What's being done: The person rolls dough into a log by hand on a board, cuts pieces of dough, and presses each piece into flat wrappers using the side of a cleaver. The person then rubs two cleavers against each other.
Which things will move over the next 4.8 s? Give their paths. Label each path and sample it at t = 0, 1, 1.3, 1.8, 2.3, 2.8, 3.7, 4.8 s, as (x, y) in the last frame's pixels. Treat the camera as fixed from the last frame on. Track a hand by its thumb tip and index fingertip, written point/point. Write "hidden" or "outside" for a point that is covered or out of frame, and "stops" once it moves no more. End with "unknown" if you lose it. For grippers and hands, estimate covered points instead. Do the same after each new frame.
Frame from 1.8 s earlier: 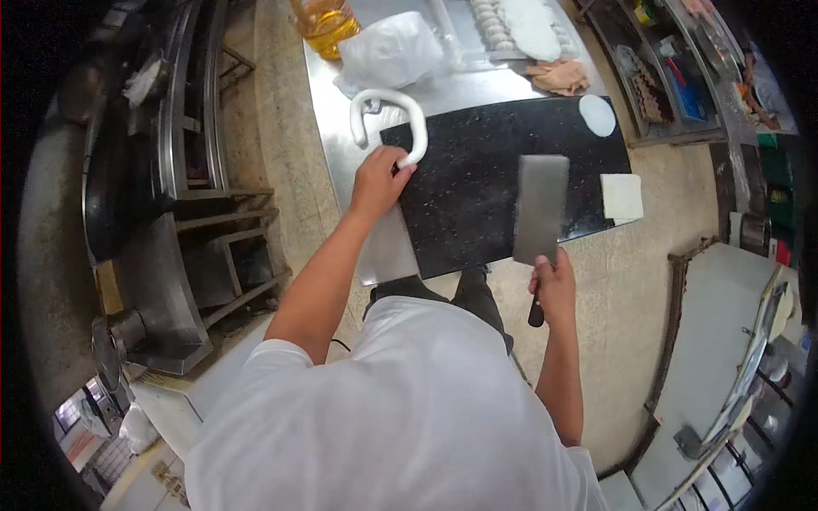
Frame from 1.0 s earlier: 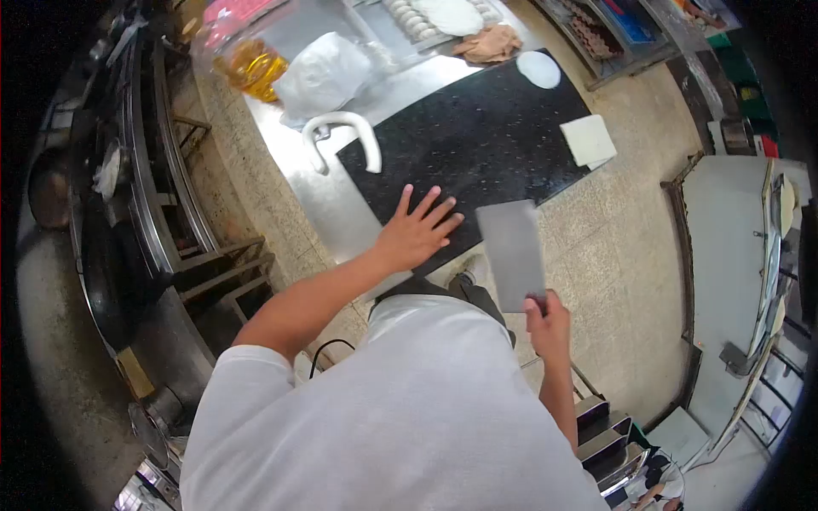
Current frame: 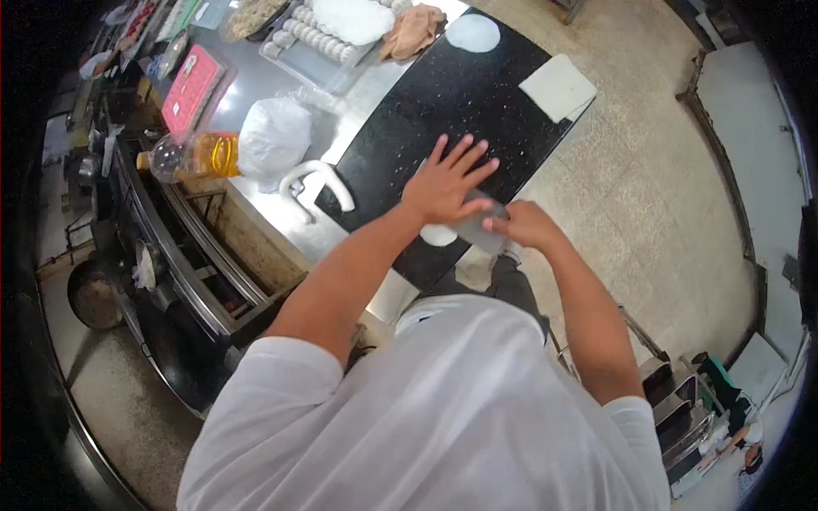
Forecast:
steel cleaver with black handle: (470, 220) (470, 205) (476, 245) (486, 244) (491, 255) (468, 249) (488, 189) (552, 102)
white dough piece / wrapper: (438, 233) (438, 233) (438, 233) (438, 233) (438, 233) (438, 233) (436, 204) (473, 39)
left hand: (487, 206)/(495, 165) (490, 203)/(501, 165) (499, 261)/(516, 226) (507, 254)/(523, 220) (508, 263)/(525, 228) (480, 245)/(497, 204) (449, 210)/(442, 195) (380, 186)/(359, 187)
right hand: (484, 227)/(502, 227) (482, 243)/(508, 217) (486, 281)/(511, 257) (495, 273)/(518, 249) (501, 280)/(515, 255) (480, 280)/(498, 260) (504, 234)/(521, 225) (559, 139)/(558, 146)

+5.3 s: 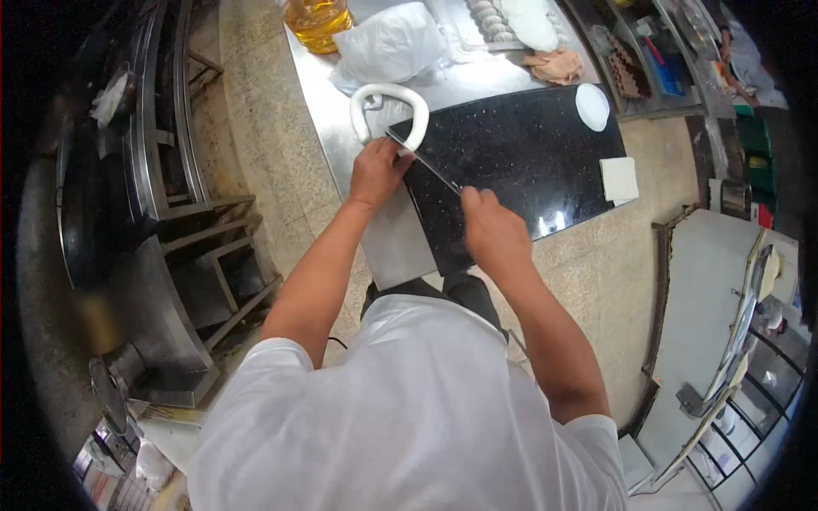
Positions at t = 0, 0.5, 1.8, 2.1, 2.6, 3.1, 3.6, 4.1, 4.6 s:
steel cleaver with black handle: (428, 166) (517, 267) (491, 268) (525, 223) (531, 221) (536, 220) (533, 228) (539, 225) (547, 229)
white dough piece / wrapper: (404, 151) hidden (457, 220) stops
left hand: (412, 153)/(398, 146) (468, 240)/(463, 226) (495, 287)/(522, 271) (543, 223)/(568, 205) (544, 227)/(564, 205) (549, 227)/(570, 207) (551, 226)/(570, 200) (557, 227)/(575, 202) (564, 231)/(585, 207)
right hand: (475, 206)/(477, 197) (523, 306)/(527, 308) (472, 304)/(489, 289) (506, 263)/(526, 249) (518, 258)/(542, 247) (523, 252)/(548, 240) (523, 258)/(546, 246) (531, 255)/(550, 244) (538, 260)/(555, 248)

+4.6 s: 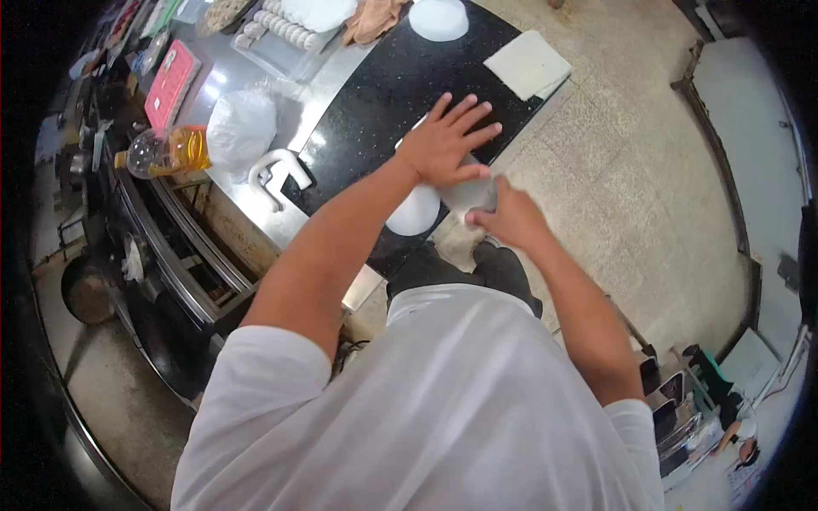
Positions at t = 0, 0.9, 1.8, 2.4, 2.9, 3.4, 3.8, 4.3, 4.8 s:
steel cleaver with black handle: (460, 183) (436, 286) (445, 152) (462, 125) stops
white dough piece / wrapper: (413, 210) (420, 205) (431, 23) stops
left hand: (484, 171)/(496, 127) (424, 196)/(416, 177) (401, 29)/(378, 12) (240, 163)/(239, 137) (167, 220)/(164, 193) (176, 369)/(163, 349) (202, 406)/(190, 391) (209, 388)/(198, 374) (268, 340)/(260, 326)
right hand: (471, 220)/(496, 191) (454, 327)/(474, 315) (489, 185)/(499, 165) (490, 179)/(494, 155) outside outside outside outside (392, 308)/(387, 296)

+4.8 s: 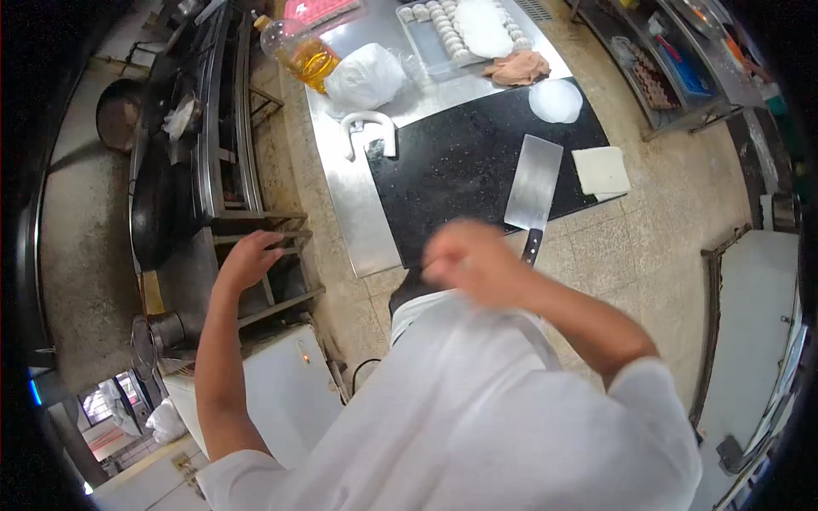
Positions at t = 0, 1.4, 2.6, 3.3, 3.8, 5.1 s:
steel cleaver with black handle: (534, 185) (444, 238) (460, 240) (442, 260) (447, 263) (484, 237)
left hand: (277, 251)/(278, 236) (395, 205)/(381, 204) (474, 243)/(502, 215) (456, 263)/(489, 249) (461, 267)/(492, 250) (506, 239)/(532, 218)
right hand: (432, 271)/(435, 259) (454, 281)/(462, 279) (469, 254)/(481, 259) (435, 287)/(464, 281) (438, 295)/(467, 287) (483, 260)/(511, 256)

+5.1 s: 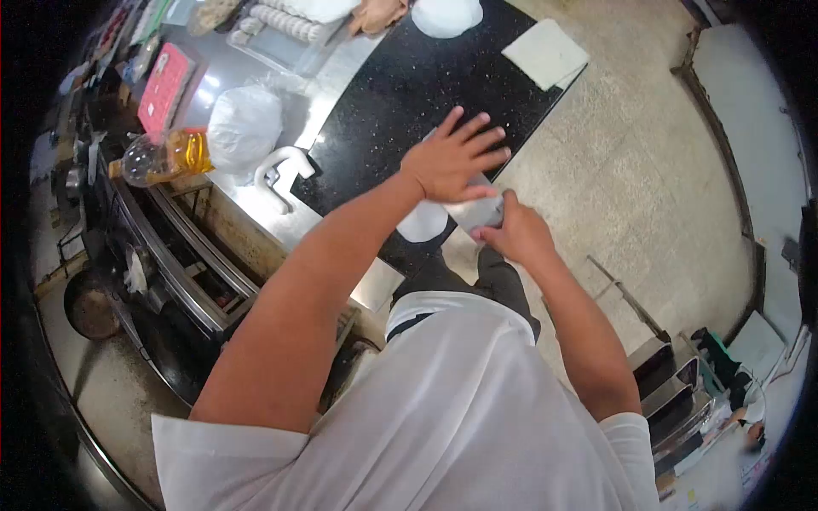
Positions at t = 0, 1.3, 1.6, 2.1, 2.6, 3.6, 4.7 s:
steel cleaver with black handle: (467, 201) (478, 216) (479, 256) (446, 237) (596, 80) (346, 213) (482, 188)
curved white dough log: (275, 157) (275, 157) (275, 157) (275, 157) (275, 157) (269, 175) (287, 171)
white dough piece / wrapper: (422, 220) (422, 220) (412, 214) (432, 186) (443, 17) stops
left hand: (490, 191)/(504, 150) (478, 172)/(455, 142) (420, 196)/(416, 177) (423, 165)/(423, 144) (431, 90)/(413, 69) (301, 224)/(298, 220) (465, 219)/(469, 170)
right hand: (479, 225)/(506, 201) (473, 261)/(501, 245) (487, 301)/(510, 288) (483, 260)/(492, 240) (590, 135)/(590, 138) (402, 244)/(404, 237) (500, 226)/(511, 234)

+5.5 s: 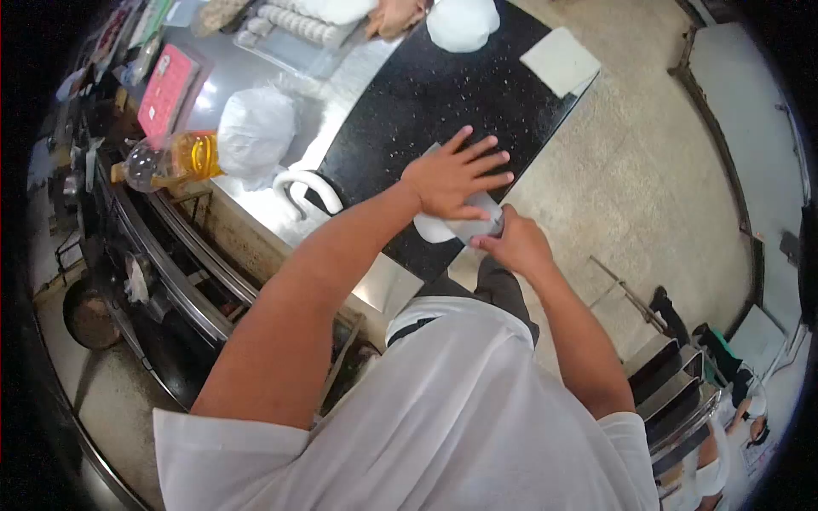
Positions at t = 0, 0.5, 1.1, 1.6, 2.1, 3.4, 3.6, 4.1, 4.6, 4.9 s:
steel cleaver with black handle: (465, 212) (470, 215) (473, 192) (477, 189) (486, 190) (493, 248) (498, 277) (462, 250) (612, 130) (553, 83)
white dough piece / wrapper: (433, 226) (433, 226) (433, 226) (433, 226) (433, 226) (433, 226) (438, 223) (438, 241) (454, 27) (454, 27)
left hand: (485, 218)/(509, 179) (490, 214)/(508, 177) (492, 190)/(509, 150) (500, 191)/(513, 151) (509, 182)/(519, 140) (493, 199)/(468, 179) (460, 203)/(450, 188) (431, 216)/(432, 204) (429, 63)/(412, 55) (362, 189)/(340, 201)
right hand: (477, 246)/(503, 223) (484, 243)/(511, 218) (482, 229)/(510, 198) (488, 226)/(516, 197) (499, 232)/(522, 202) (490, 294)/(517, 276) (504, 321)/(525, 305) (485, 268)/(495, 245) (628, 180)/(626, 183) (563, 120)/(563, 127)

